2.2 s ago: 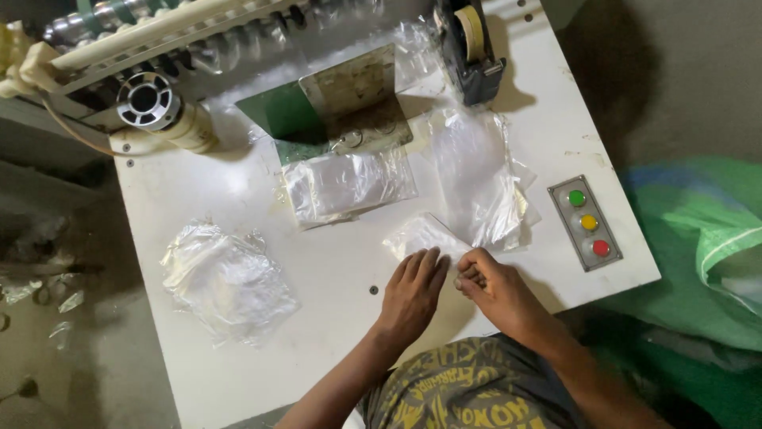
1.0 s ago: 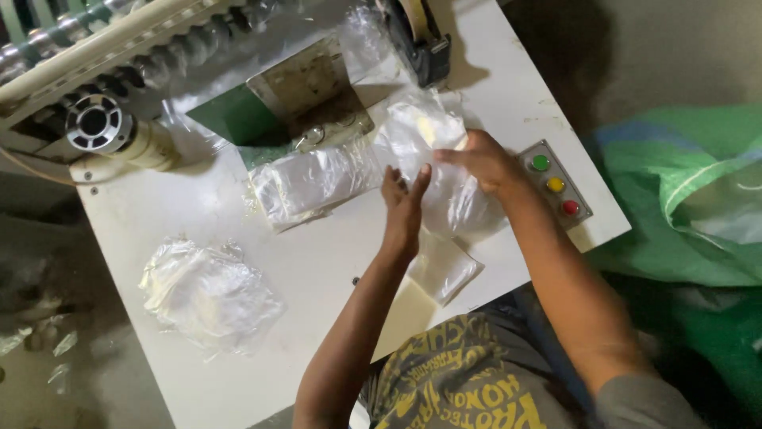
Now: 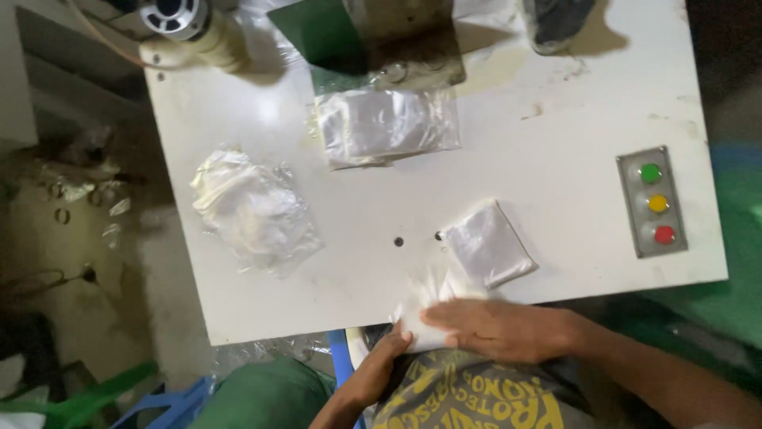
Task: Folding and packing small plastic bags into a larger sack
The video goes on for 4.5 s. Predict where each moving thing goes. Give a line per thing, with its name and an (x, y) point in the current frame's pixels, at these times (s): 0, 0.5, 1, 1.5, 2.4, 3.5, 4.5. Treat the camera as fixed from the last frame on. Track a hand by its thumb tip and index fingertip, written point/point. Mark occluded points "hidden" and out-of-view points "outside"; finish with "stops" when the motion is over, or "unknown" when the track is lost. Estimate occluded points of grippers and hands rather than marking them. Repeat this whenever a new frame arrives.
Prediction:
stack of clear plastic bags: (436, 310) (398, 296) (372, 282) (491, 204) (456, 225) (379, 209) (432, 236)
clear plastic wrapper bag: hidden hidden hidden (249, 227) (313, 209) (405, 179) (439, 234)
clear plastic wrapper bag: hidden hidden hidden hidden (313, 202) (424, 125) (458, 144)
left hand: (403, 331)/(413, 327) (384, 270)/(378, 258) (357, 270)/(348, 236) (248, 252)/(250, 257) (321, 224)/(330, 231) (401, 213)/(404, 205) (444, 249)/(424, 207)
right hand: (448, 336)/(422, 306) (431, 274)/(430, 258) (420, 266)/(416, 239) (493, 201)/(501, 184) (468, 227)/(474, 205) (423, 229)/(424, 210) (458, 233)/(450, 218)

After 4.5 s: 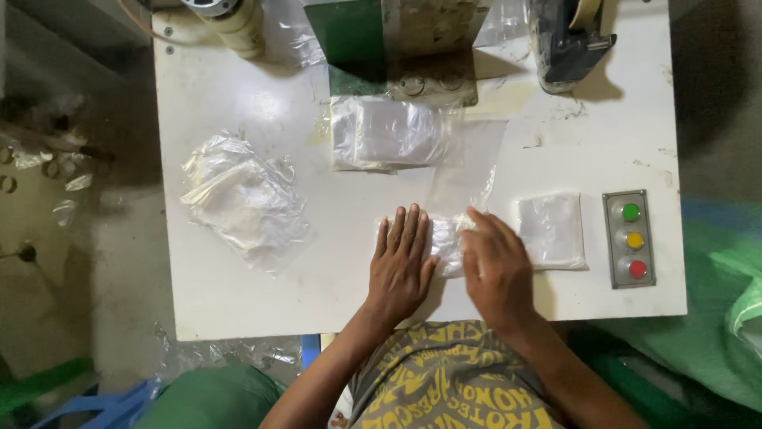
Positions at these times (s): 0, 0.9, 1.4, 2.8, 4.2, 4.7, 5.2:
stack of clear plastic bags: (441, 244) (431, 271) (443, 298) (500, 248) hidden hidden hidden
clear plastic wrapper bag: (441, 244) (431, 266) (443, 298) (500, 248) hidden hidden hidden
folded packet of plastic bags: (399, 131) (399, 131) (399, 131) (399, 131) (399, 131) (454, 143) (470, 236)
left hand: (442, 260)/(426, 217) (426, 261)/(417, 246) (428, 277)/(432, 271) (505, 287)/(515, 279) (297, 224)/(324, 209) (453, 156)/(458, 153) (469, 241)/(461, 212)
right hand: (460, 245)/(454, 229) (436, 259)/(430, 245) (446, 276)/(447, 278) (521, 294)/(527, 280) outside (539, 191)/(569, 141) (500, 206)/(505, 186)

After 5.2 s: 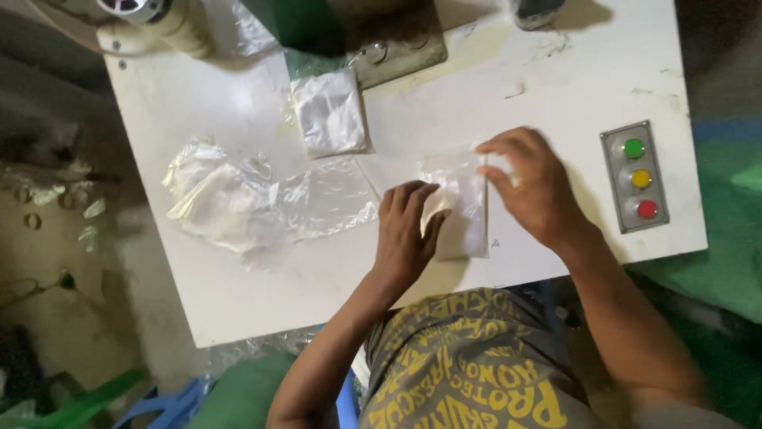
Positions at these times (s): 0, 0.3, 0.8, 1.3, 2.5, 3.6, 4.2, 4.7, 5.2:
folded packet of plastic bags: (455, 205) (458, 258) (410, 190) (388, 135) stops
stack of clear plastic bags: hidden hidden hidden hidden (418, 215) (404, 293) (409, 235) (440, 228) (440, 214)
left hand: (452, 212)/(439, 183) (448, 244)/(443, 236) (400, 166)/(398, 167) outside/(202, 19) (405, 249)/(400, 205) (381, 307)/(391, 331) (382, 244)/(352, 216) (334, 244)/(310, 202) (292, 219)/(279, 217)
right hand: (478, 170)/(480, 148) (459, 233)/(458, 231) (415, 164)/(411, 161) outside (430, 251)/(421, 187) (428, 308)/(402, 286) (424, 236)/(436, 238) (435, 236)/(430, 206) (437, 219)/(439, 197)

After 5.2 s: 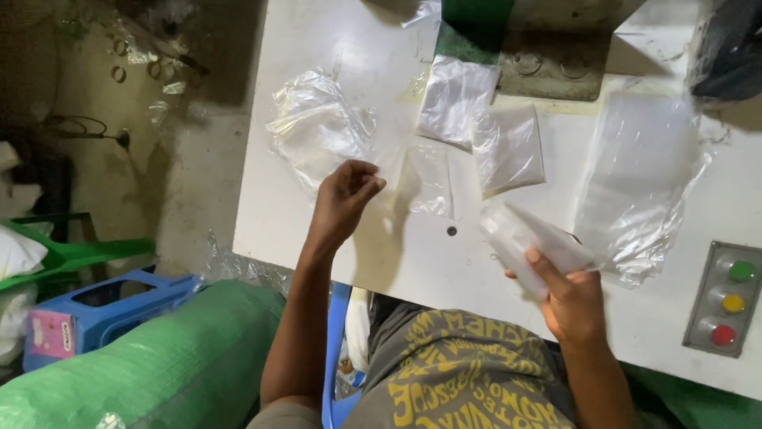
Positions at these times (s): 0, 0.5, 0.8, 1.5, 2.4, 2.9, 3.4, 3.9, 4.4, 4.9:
clear plastic wrapper bag: (419, 185) (464, 241) (476, 195) (481, 228) (506, 232) (498, 262) (504, 294) (539, 253) (552, 250) (563, 252)
stack of clear plastic bags: (533, 247) (469, 296) (507, 277) (481, 233) (515, 230) (505, 267) (514, 296) (551, 260) (561, 254) (568, 253)
left hand: (388, 185)/(376, 177) (471, 268)/(474, 258) (454, 253)/(471, 216) (534, 298)/(561, 285) (491, 251)/(493, 207) (495, 255)/(488, 236) (501, 265)/(509, 249) (491, 263)/(534, 256) (507, 263)/(537, 259) (549, 278)/(565, 268)
right hand: (528, 250)/(539, 230) (485, 291)/(476, 264) (520, 246)/(546, 232) (524, 245)/(515, 242) (492, 266)/(507, 221) (508, 256)/(509, 236) (511, 267)/(512, 264) outside (737, 110)/(723, 131) (562, 284)/(581, 281)

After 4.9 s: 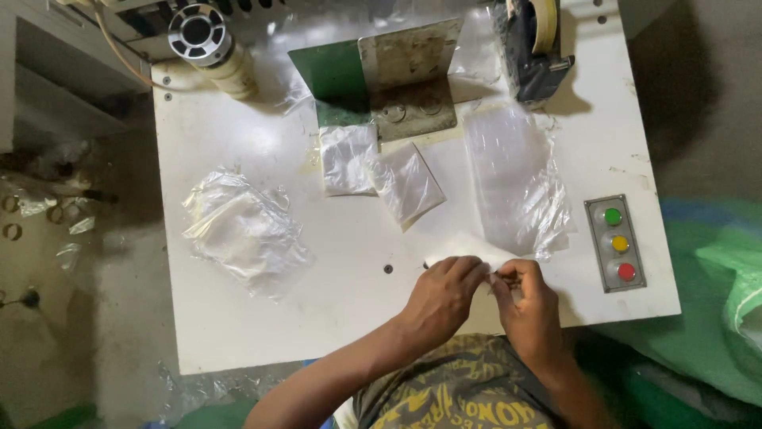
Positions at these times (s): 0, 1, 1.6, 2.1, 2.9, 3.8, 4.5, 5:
clear plastic wrapper bag: (467, 254) (461, 271) (461, 271) (446, 267) (657, 262) hidden hidden hidden
folded packet of plastic bags: (407, 184) (412, 189) (448, 220) (444, 252) (636, 255) hidden hidden hidden
folded packet of plastic bags: (349, 160) (349, 160) (349, 160) (354, 157) (634, 253) hidden hidden hidden
stack of clear plastic bags: (467, 254) (461, 271) (461, 271) (446, 267) (657, 262) hidden hidden hidden
stack of clear plastic bags: (518, 179) (518, 179) (518, 179) (518, 179) (518, 179) (511, 184) (502, 337) (430, 320)
left hand: (475, 280)/(484, 266) (400, 172)/(398, 165) (456, 243)/(460, 236) (360, 167)/(324, 157) (568, 246)/(556, 224) (474, 188)/(468, 184) (443, 293)/(451, 282) (404, 343)/(405, 371)
right hand: (490, 281)/(504, 272) (556, 89)/(554, 99) (474, 245)/(481, 240) (443, 278)/(472, 239) (648, 285)/(667, 268) (517, 183)/(545, 163) (477, 284)/(462, 274) (470, 310)/(456, 272)

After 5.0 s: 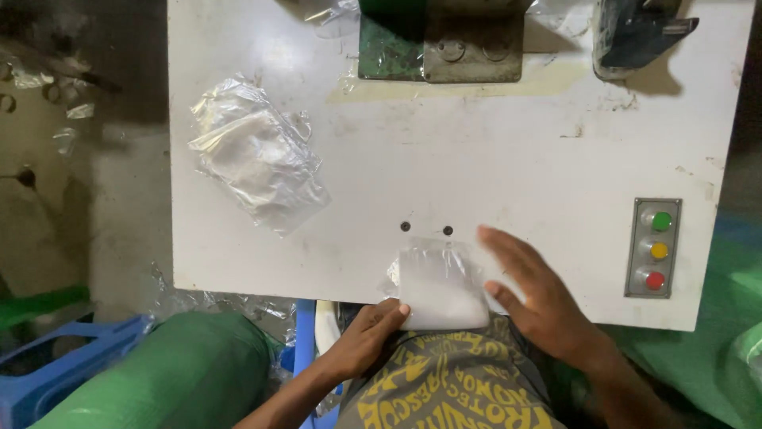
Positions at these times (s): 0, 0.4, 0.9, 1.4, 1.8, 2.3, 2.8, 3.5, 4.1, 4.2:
stack of clear plastic bags: (438, 286) (435, 297) (412, 233) (474, 233) (408, 254) (430, 243) (393, 208) (431, 206) (438, 232) (436, 254)
clear plastic wrapper bag: hidden hidden hidden (264, 175) (316, 222) (394, 198) (395, 208) (436, 205) (441, 226) (436, 248)
left hand: (406, 305)/(402, 331) (418, 301)/(413, 288) (391, 230)/(392, 206) (293, 219)/(278, 210) (351, 232)/(357, 232) (406, 242)/(397, 213) (455, 264)/(477, 245) (431, 226)/(426, 185) (433, 227)/(429, 196) (440, 239)/(431, 223)
right hand: (488, 287)/(479, 244) (463, 289)/(426, 291) (435, 255)/(439, 220) (471, 239)/(473, 217) (408, 274)/(406, 237) (441, 220)/(430, 224) (449, 204)/(445, 198) (419, 247)/(424, 203) (447, 230)/(447, 203) (445, 240)/(448, 232)

